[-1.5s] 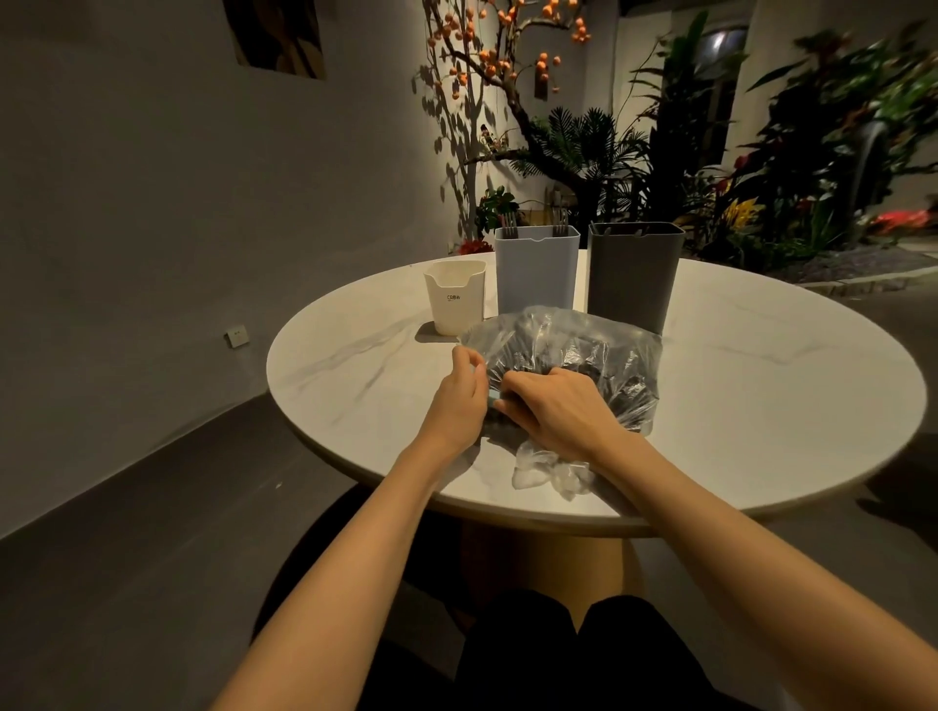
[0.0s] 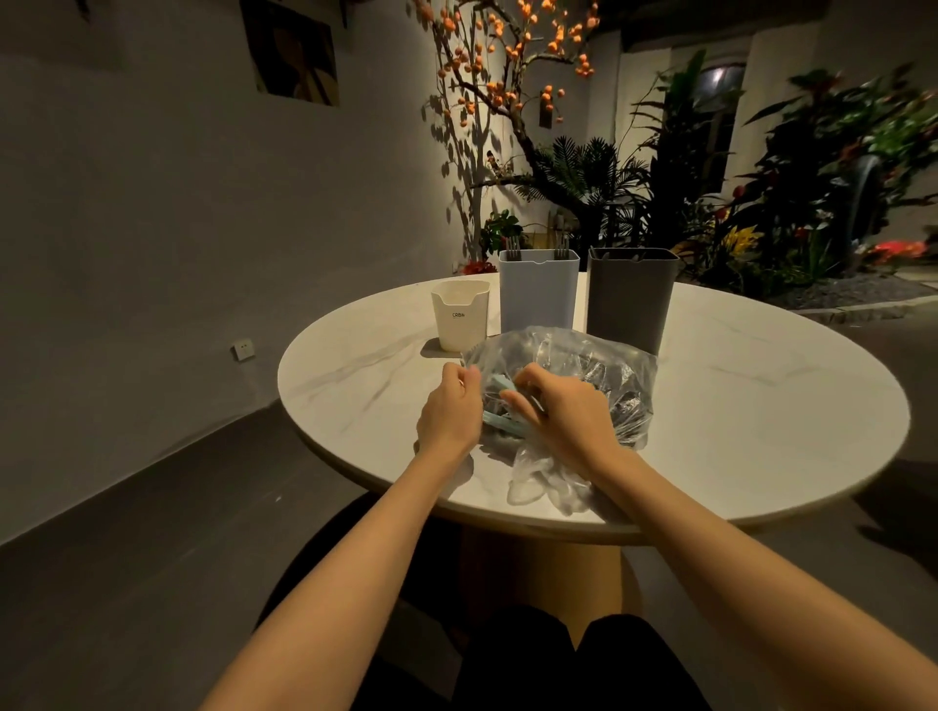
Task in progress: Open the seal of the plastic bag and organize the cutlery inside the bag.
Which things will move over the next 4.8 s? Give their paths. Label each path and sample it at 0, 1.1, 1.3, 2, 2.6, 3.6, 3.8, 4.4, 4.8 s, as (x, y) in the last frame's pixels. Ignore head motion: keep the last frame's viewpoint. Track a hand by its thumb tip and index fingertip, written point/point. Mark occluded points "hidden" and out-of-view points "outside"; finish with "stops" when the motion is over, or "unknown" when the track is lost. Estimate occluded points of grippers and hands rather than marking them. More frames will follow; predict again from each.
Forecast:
light blue sealing clip: (501, 410) (645, 329) (657, 309) (619, 291) (585, 300) (440, 361) (442, 358) (446, 374) (446, 374)
left hand: (470, 367)/(475, 390) (559, 312)/(564, 352) (594, 309)/(591, 355) (594, 321)/(577, 305) (562, 321)/(550, 308) (435, 369)/(420, 367) (440, 360)/(426, 362) (532, 352)/(533, 362) (558, 414)/(540, 395)
right hand: (502, 392)/(520, 392) (643, 328)/(663, 324) (657, 305)/(646, 293) (630, 283)/(605, 285) (579, 296)/(560, 304) (504, 336)/(489, 340) (508, 334)/(489, 336) (579, 330)/(559, 333) (554, 402)/(558, 401)

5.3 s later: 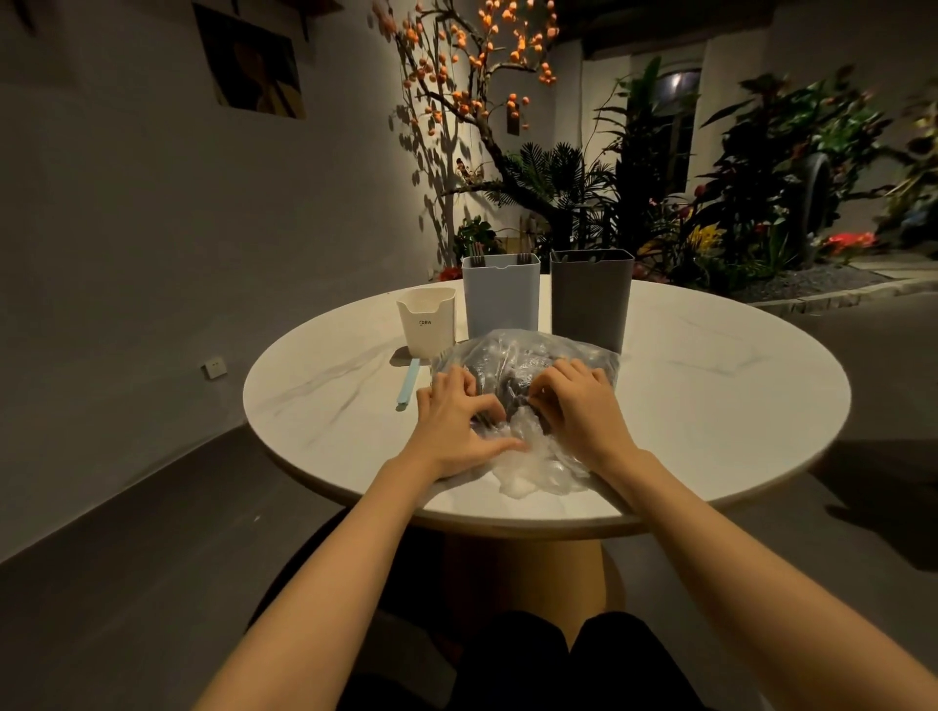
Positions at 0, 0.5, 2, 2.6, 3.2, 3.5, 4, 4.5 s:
clear plastic bag of cutlery: (523, 399) (520, 388) (519, 363) (521, 376) (528, 387) (535, 389) (537, 377) (542, 376)
left hand: (525, 439)/(503, 421) (459, 365)/(475, 356) (494, 334)/(486, 291) (548, 379)/(547, 341) (543, 400)/(527, 334) (551, 436)/(531, 339) (568, 412)/(548, 336) (547, 340)/(557, 324)
right hand: (537, 399)/(541, 395) (562, 328)/(562, 329) (538, 354)/(543, 319) (536, 351)/(530, 337) (616, 373)/(595, 353) (613, 395)/(595, 356) (603, 350)/(595, 375) (580, 341)/(593, 362)

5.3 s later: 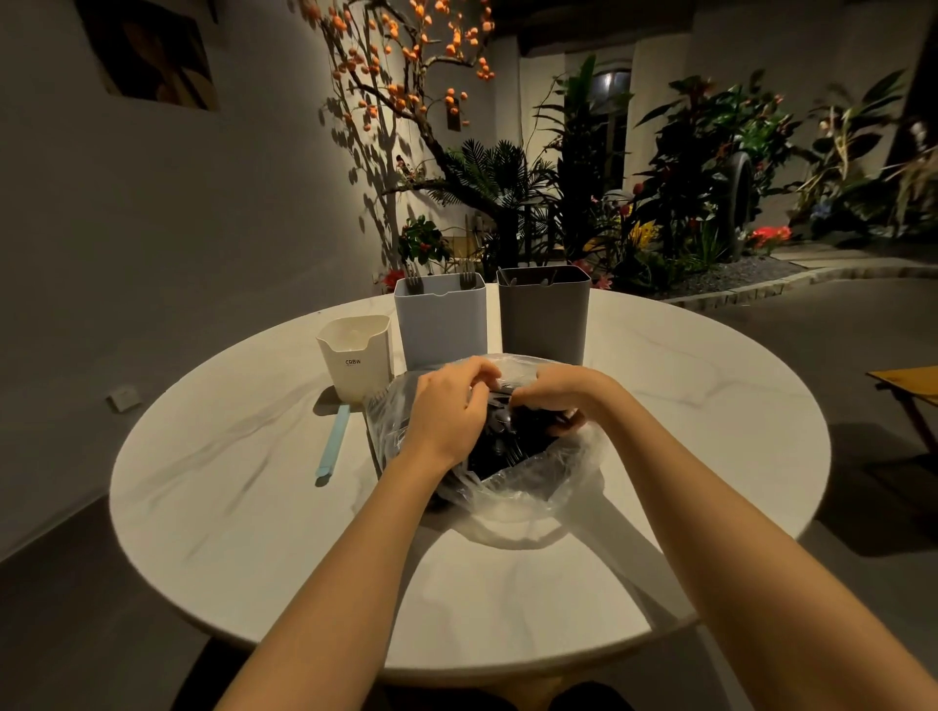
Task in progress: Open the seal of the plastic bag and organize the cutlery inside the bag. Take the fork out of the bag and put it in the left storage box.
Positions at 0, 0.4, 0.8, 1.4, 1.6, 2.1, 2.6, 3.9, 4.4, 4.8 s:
bunch of black plastic forks: hidden hidden (530, 406) (543, 407) (556, 407) (579, 421) (563, 409) (535, 314) (508, 331) (520, 334)
small clear plastic spoon: hidden hidden hidden hidden (531, 421) (555, 427) (558, 432) hidden hidden hidden
left hand: (481, 376)/(497, 375) (486, 394)/(507, 384) (475, 391)/(493, 398) (486, 389)/(492, 394) (498, 390)/(501, 393) (517, 404)/(517, 407) (470, 363)/(481, 361) (532, 313)/(549, 337) (509, 326)/(527, 328) (502, 324)/(522, 360)
right hand: (512, 402)/(524, 408) (522, 406)/(531, 410) (500, 404)/(533, 413) (532, 406)/(549, 416) (556, 418)/(564, 423) (569, 425)/(580, 449) (575, 427)/(579, 449) (534, 334)/(522, 351) (516, 363)/(511, 350) (522, 353)/(522, 380)

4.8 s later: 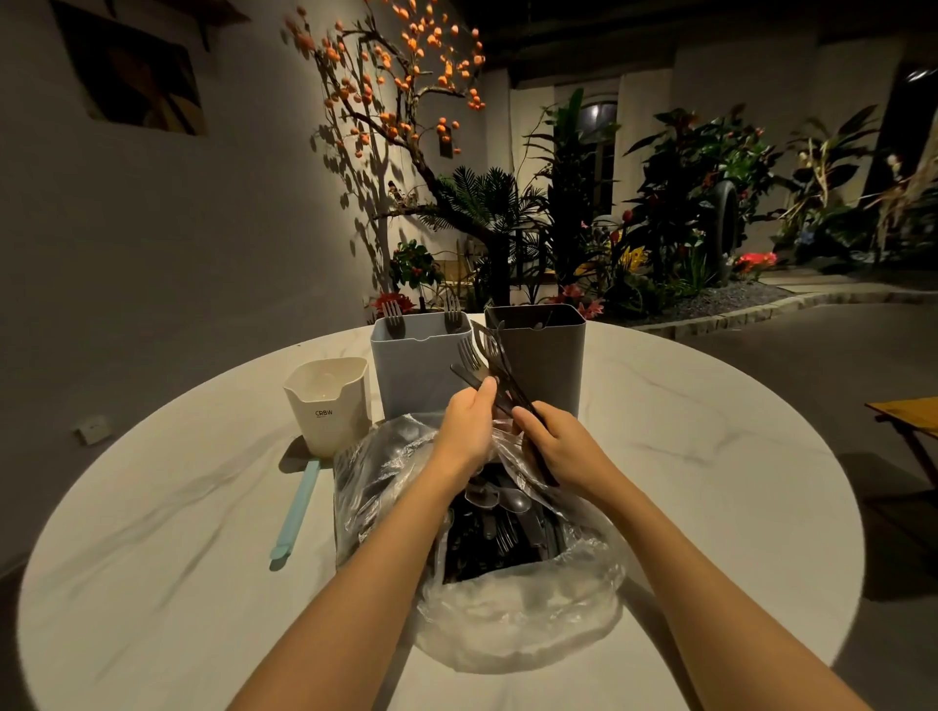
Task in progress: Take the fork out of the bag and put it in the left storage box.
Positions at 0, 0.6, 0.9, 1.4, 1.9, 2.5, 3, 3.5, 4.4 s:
bunch of black plastic forks: (510, 384) (536, 395) (542, 394) (557, 389) (557, 384) (508, 392) (489, 408) (428, 398) (400, 390)
small clear plastic spoon: hidden hidden hidden (536, 418) (524, 405) (491, 411) (485, 449) (509, 428) (529, 399)
left hand: (490, 374)/(512, 413) (482, 373)/(497, 386) (466, 370)/(466, 368) (540, 433)/(507, 430) (464, 369)/(464, 383) (489, 374)/(499, 403) (508, 376)/(515, 399) (402, 351)/(424, 378) (406, 346)/(419, 384)
right hand: (512, 407)/(512, 436) (534, 410)/(535, 432) (542, 412)/(537, 430) (552, 406)/(542, 420) (554, 399)/(536, 416) (513, 417)/(518, 450) (490, 441)/(510, 460) (510, 438)/(508, 455) (511, 418)/(491, 431)

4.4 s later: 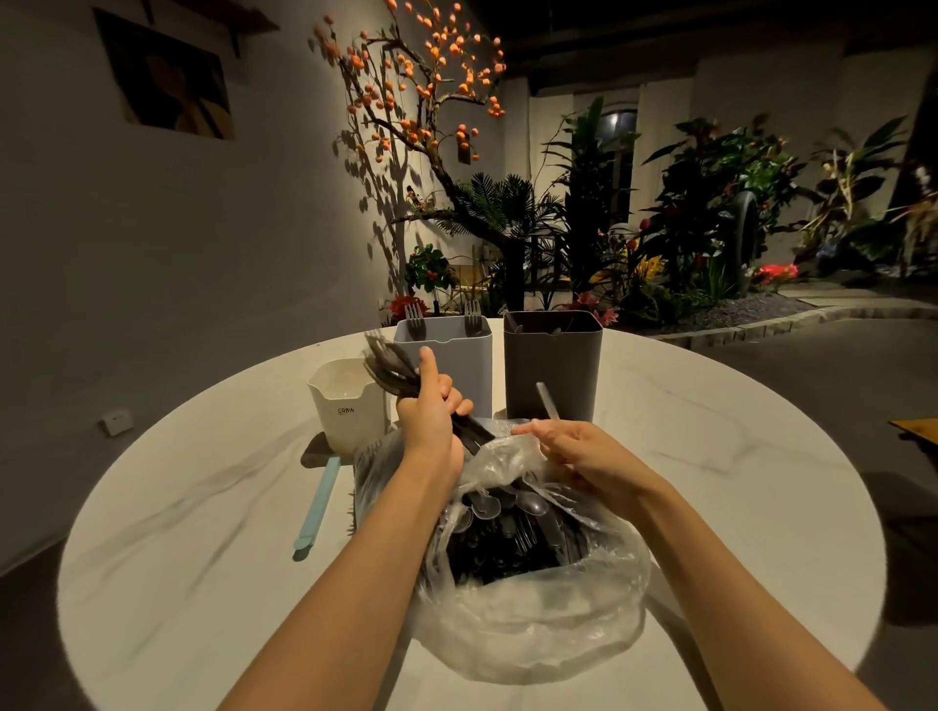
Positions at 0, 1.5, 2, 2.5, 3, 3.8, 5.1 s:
bunch of black plastic forks: (422, 390) (450, 346) (444, 302) (445, 298) (472, 316) (467, 322) (467, 322)
small clear plastic spoon: (548, 403) hidden (500, 295) (496, 295) (500, 295) (469, 303) (338, 353)
left hand: (429, 348)/(442, 385) (432, 286)/(459, 340) (435, 260)/(453, 284) (432, 253)/(459, 284) (499, 309)/(486, 299) (465, 276)/(463, 287) (318, 352)/(328, 355)
right hand: (530, 421)/(510, 434) (485, 347)/(481, 377) (482, 320)/(477, 346) (483, 325)/(489, 340) (487, 324)/(483, 342) (457, 328)/(463, 341) (363, 348)/(361, 351)

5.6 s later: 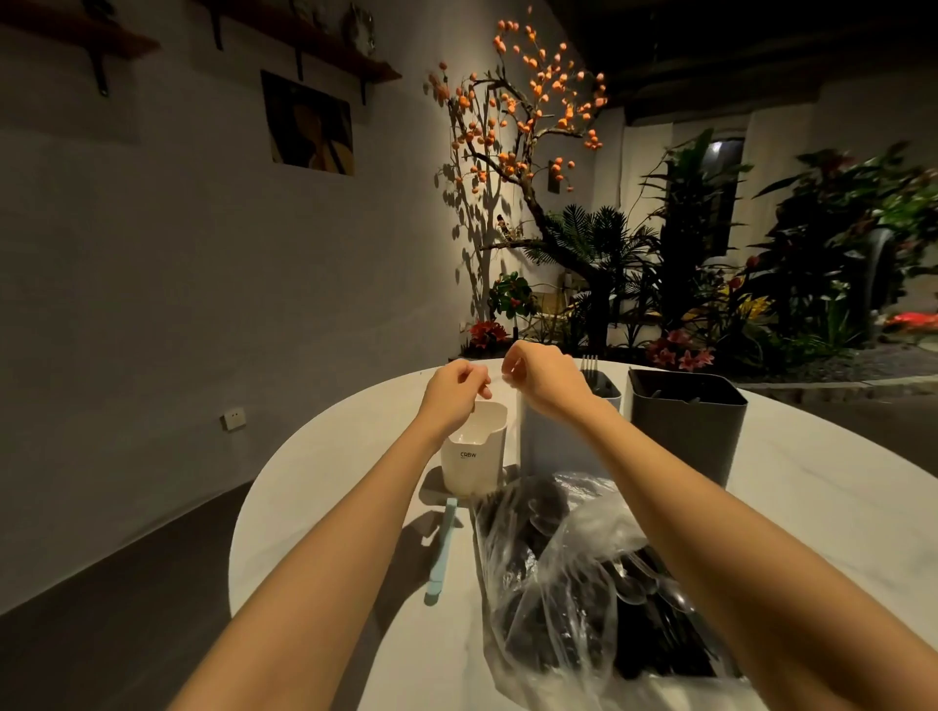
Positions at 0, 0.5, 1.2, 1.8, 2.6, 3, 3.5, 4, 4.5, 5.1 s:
clear plastic bag of cutlery: (586, 594) (586, 594) (586, 594) (603, 562) (602, 575) (603, 577) (602, 575) (610, 575) (605, 560) (599, 541)
small clear plastic spoon: (495, 378) (553, 384) hidden hidden hidden hidden hidden hidden hidden hidden
bunch of dark plastic cutlery: hidden hidden hidden hidden hidden hidden (680, 563) (710, 564) (753, 589) (809, 619)
left hand: (480, 363)/(488, 378) (549, 378)/(561, 402) (638, 476)/(649, 512) (620, 507)/(632, 504) (629, 503)/(643, 518) (633, 508)/(647, 518) (635, 506)/(646, 516) (651, 504)/(664, 513) (654, 517)/(676, 511) (666, 519)/(669, 521)
right hand: (504, 369)/(505, 369) (558, 387)/(558, 389) (655, 480)/(662, 534) (648, 541)/(669, 551) (650, 554)/(673, 555) (666, 557)/(668, 556) (654, 561)/(681, 566) (679, 540)/(691, 564) (731, 569)/(737, 606) (805, 613)/(783, 627)

